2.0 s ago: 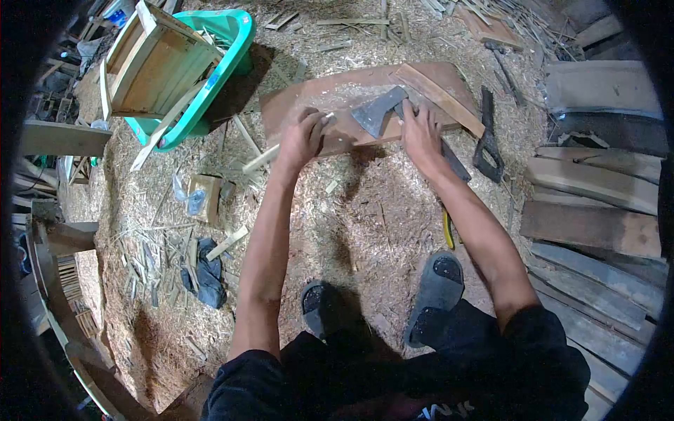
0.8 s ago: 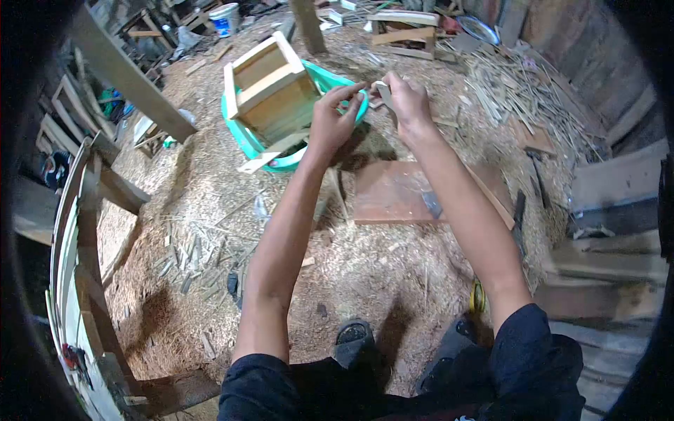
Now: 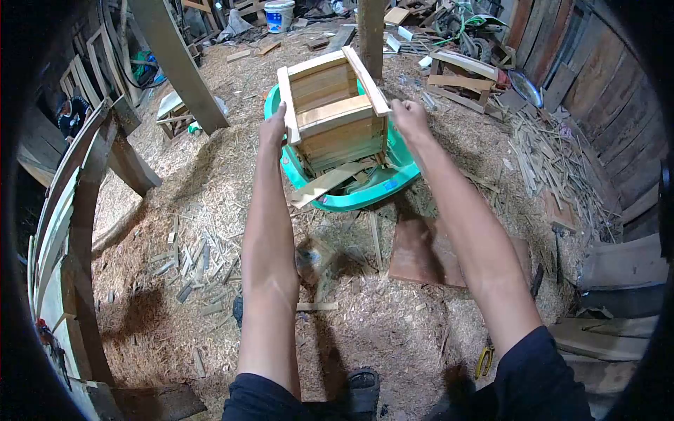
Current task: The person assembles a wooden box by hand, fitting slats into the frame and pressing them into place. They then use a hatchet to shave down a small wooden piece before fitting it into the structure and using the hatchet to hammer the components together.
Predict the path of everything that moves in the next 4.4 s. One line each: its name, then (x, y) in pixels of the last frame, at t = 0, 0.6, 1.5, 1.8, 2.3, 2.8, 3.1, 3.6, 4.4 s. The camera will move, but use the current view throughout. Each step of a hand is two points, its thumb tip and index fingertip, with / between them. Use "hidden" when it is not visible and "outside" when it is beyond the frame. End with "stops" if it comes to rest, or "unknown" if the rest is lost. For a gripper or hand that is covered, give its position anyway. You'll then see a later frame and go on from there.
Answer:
pale narrow wooden slat: (457, 149) (439, 133) (592, 217) (620, 241) (562, 277) (553, 285) (545, 304) (532, 286) (488, 236)
wooden slatted box frame: (335, 114) (358, 74) (505, 119) (535, 193) (484, 243) (477, 240) (468, 231) (460, 229) (462, 233)
left hand: (284, 101)/(286, 118) (326, 75)/(316, 81) (417, 145)/(425, 142) (416, 121)/(426, 134) (485, 172)/(494, 179) (471, 184)/(486, 202) (456, 195)/(465, 205) (442, 197)/(453, 208) (439, 207)/(455, 210)
right hand: (391, 101)/(391, 116) (444, 88)/(433, 93) (621, 143)/(604, 144) (591, 175)/(587, 182) (510, 236)/(517, 241) (543, 235)/(550, 246) (534, 234)/(537, 252) (578, 198)/(566, 206) (477, 268)/(473, 255)

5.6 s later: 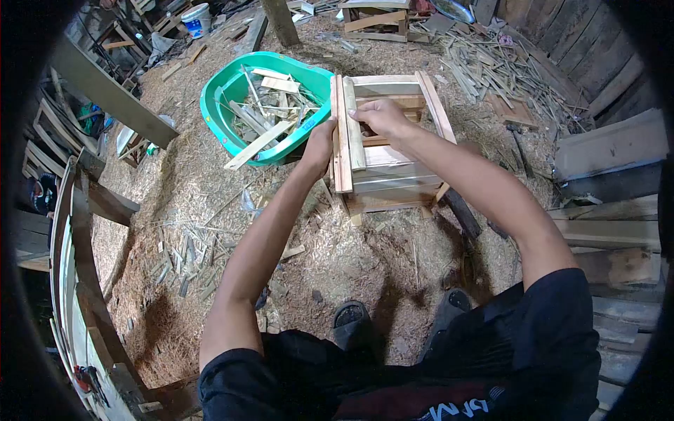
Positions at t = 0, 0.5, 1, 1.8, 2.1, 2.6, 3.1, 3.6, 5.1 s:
pale narrow wooden slat: (353, 122) (353, 120) (353, 122) (353, 122) (353, 122) (353, 121) (356, 124) (369, 124) (369, 124)
left hand: (334, 118)/(351, 124) (344, 118)/(354, 128) (345, 118)/(354, 126) (346, 117)/(355, 128) (347, 119)/(356, 129) (347, 118)/(354, 128) (348, 88)/(344, 84) (461, 180)/(472, 172) (465, 210)/(482, 186)
right hand: (347, 113)/(349, 122) (347, 111)/(347, 120) (347, 111)/(348, 119) (347, 115)/(349, 124) (347, 114)/(350, 125) (347, 114)/(349, 122) (387, 98)/(391, 102) (481, 148)/(480, 140) (453, 206)/(462, 193)

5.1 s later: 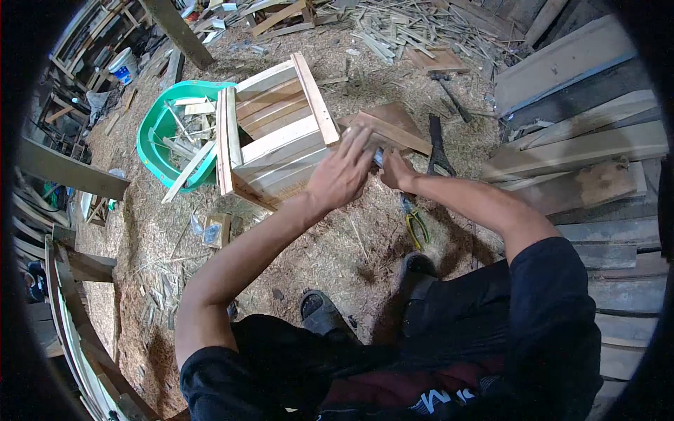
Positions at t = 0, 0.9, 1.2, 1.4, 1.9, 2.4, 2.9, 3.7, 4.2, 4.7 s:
hatchet with dark handle: (382, 160) (397, 74) (328, 63) (283, 102) (258, 117) (263, 117) (269, 135) (270, 148) (264, 147) (260, 140)
left hand: (367, 173)/(376, 144) (363, 225)/(382, 209) (247, 167)/(237, 124) (262, 175)/(231, 122) (258, 170)/(227, 126) (249, 170)/(239, 134) (253, 178)/(242, 134) (252, 172)/(244, 134) unknown
right hand: (380, 172)/(387, 157) (393, 91)/(395, 96) (301, 71)/(309, 74) (262, 110)/(271, 111) (244, 130)/(251, 132) (250, 129)/(257, 123) (262, 149)/(263, 132) (266, 160)/(268, 144) (255, 159)/(261, 141) (253, 153)/(257, 133)

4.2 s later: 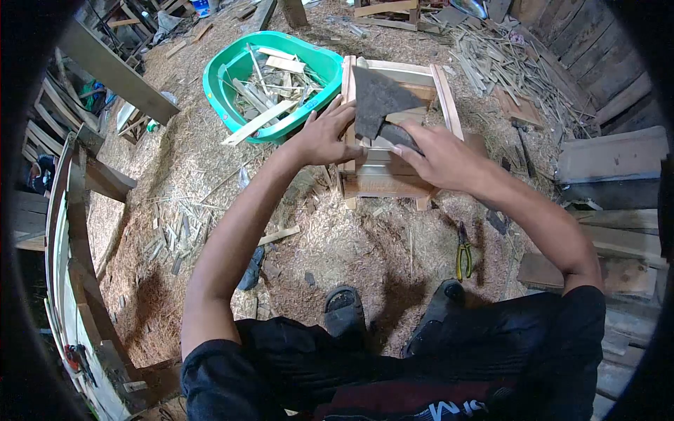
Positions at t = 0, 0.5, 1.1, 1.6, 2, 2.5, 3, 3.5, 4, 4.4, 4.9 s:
hatchet with dark handle: (411, 140) (413, 132) (410, 137) (410, 149) (408, 139) (411, 148) (414, 144) (467, 113) (460, 86) (460, 88) (455, 91)
pale narrow wooden slat: (360, 105) (360, 104) (362, 105) (361, 105) (362, 103) (361, 103) (363, 102) (364, 101) (364, 81) (373, 78) (373, 78)
wooden slatted box frame: (398, 131) (398, 131) (398, 131) (398, 131) (398, 131) (398, 131) (398, 131) (399, 130) (400, 112) stops
right hand: (396, 147)/(399, 130) (400, 141)/(401, 121) (399, 146)/(401, 132) (400, 159)/(404, 146) (398, 150)/(399, 131) (396, 152)/(402, 140) (403, 152)/(403, 133) (455, 116)/(471, 107) (444, 90)/(458, 79) (448, 89)/(461, 81) (438, 85)/(446, 86)

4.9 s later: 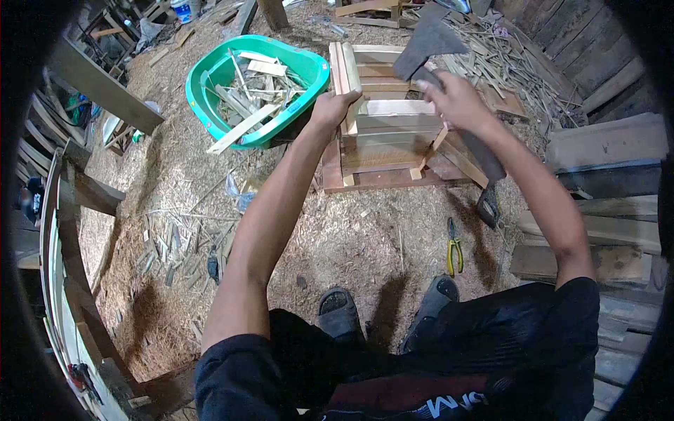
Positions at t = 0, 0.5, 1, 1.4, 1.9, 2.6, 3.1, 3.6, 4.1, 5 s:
hatchet with dark handle: (438, 88) (410, 107) (406, 103) (407, 95) stops
right hand: (421, 84)/(429, 84) (395, 110)/(400, 103) (390, 107)/(395, 103) (390, 97)/(398, 91) (392, 96)/(398, 93) (388, 101)/(396, 98) (391, 91)/(394, 87) (389, 92)/(394, 86) (391, 90)/(395, 87) (388, 99)/(394, 97)

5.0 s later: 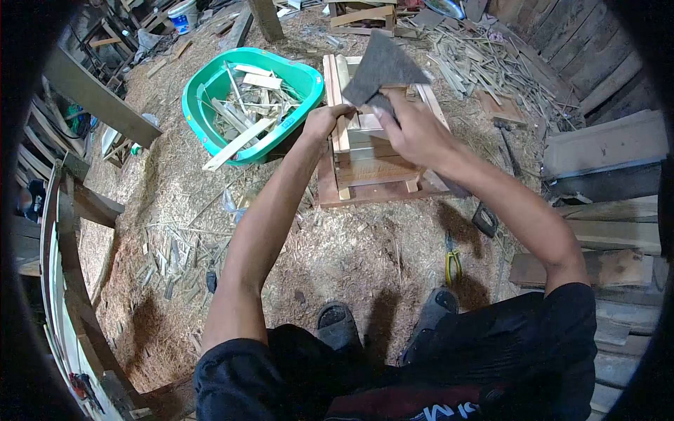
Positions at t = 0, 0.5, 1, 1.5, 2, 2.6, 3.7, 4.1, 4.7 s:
hatchet with dark handle: (396, 111) (392, 122) (394, 133) (395, 127) (391, 126) (396, 108) (393, 126) (404, 123) (461, 112)
pale narrow wooden slat: (345, 91) (346, 90) (346, 90) (345, 89) (346, 91) (346, 90) (345, 90) (347, 91) (355, 114)
left hand: (346, 107)/(351, 114) (345, 109)/(350, 115) (344, 109)/(349, 112) (346, 109)/(351, 114) (342, 109)/(346, 115) (347, 107)/(352, 114) (337, 96)/(346, 111) (340, 100)/(348, 114) (359, 148)/(358, 150)
right hand: (379, 116)/(386, 113) (378, 124)/(386, 119) (377, 127)/(387, 126) (378, 126)/(385, 121) (378, 129)/(387, 124) (380, 114)/(385, 109) (376, 127)/(382, 124) (380, 123)/(389, 119) (442, 99)/(447, 99)

